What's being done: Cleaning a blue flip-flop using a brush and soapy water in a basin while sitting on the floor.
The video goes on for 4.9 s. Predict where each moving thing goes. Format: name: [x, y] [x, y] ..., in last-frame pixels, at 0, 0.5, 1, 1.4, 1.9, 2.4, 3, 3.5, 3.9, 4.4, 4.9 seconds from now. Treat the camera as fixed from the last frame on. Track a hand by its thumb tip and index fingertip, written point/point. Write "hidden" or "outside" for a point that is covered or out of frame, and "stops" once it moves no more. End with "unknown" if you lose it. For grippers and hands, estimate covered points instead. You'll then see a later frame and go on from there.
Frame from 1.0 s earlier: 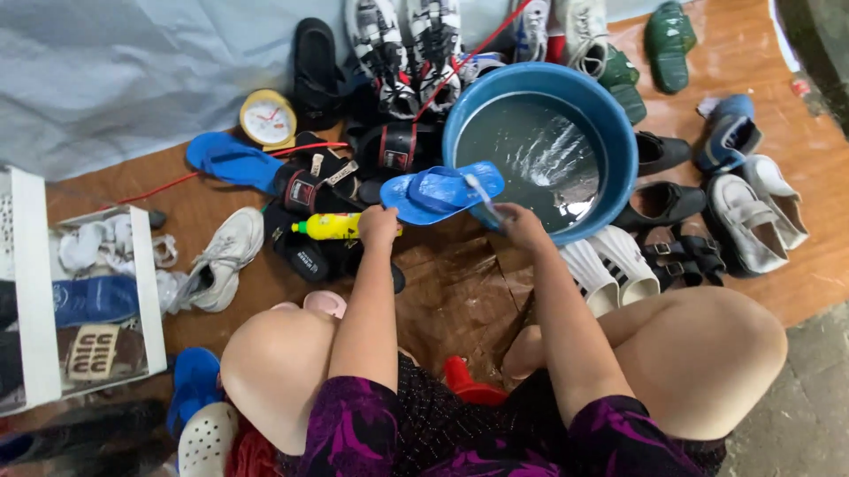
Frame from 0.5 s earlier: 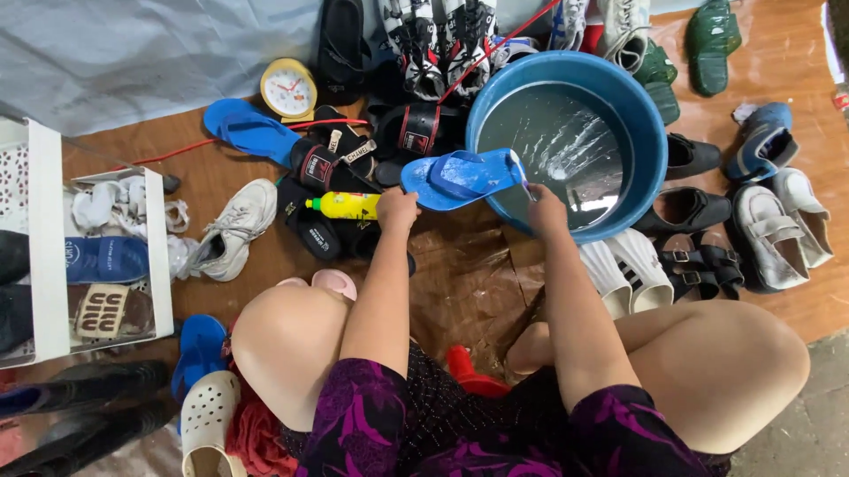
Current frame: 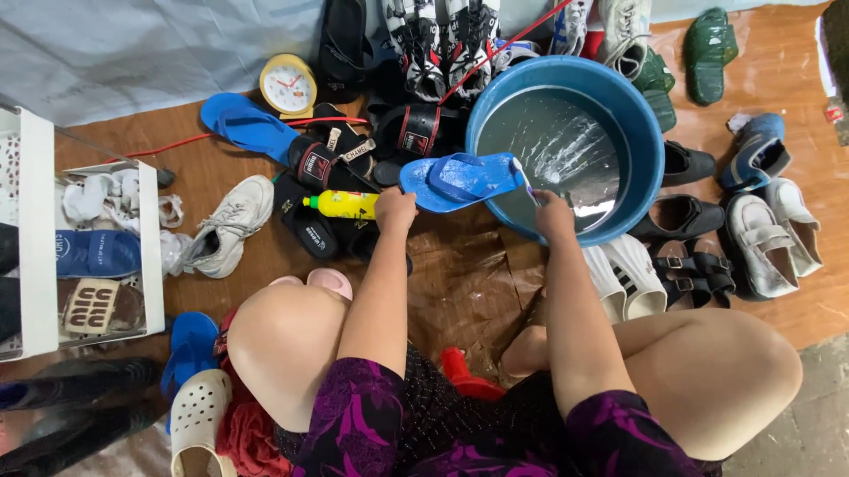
toothbrush: [527, 184] [525, 183] [478, 198] [468, 198] [497, 193] [502, 201] [532, 196] [528, 195] [514, 196] [494, 184] [514, 191]
left hand: [413, 198]/[410, 202] [411, 198]/[407, 201] [410, 197]/[406, 199] [412, 195]/[405, 199] [414, 196]/[408, 203] [415, 193]/[405, 196] [407, 193]/[403, 201] [400, 187]/[397, 194] stops
right hand: [539, 209]/[536, 194] [538, 208]/[532, 193] [499, 223]/[487, 205] [488, 224]/[479, 205] [513, 221]/[504, 202] [523, 230]/[512, 210] [547, 226]/[538, 205] [539, 225]/[531, 205] [523, 230]/[513, 206] [509, 212]/[503, 196] [529, 225]/[517, 201]

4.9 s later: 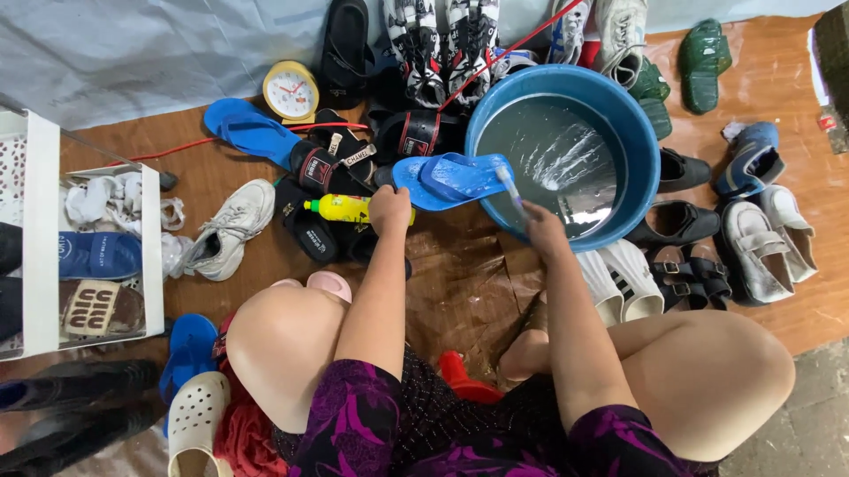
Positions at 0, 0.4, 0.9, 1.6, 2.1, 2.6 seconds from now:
toothbrush: [513, 193] [486, 196] [456, 194] [495, 192] [498, 212] [470, 223]
right hand: [528, 227]/[517, 204] [503, 223]/[495, 207] [470, 216]/[463, 204] [508, 219]/[503, 204] [509, 238]/[507, 223] [492, 250]/[483, 234]

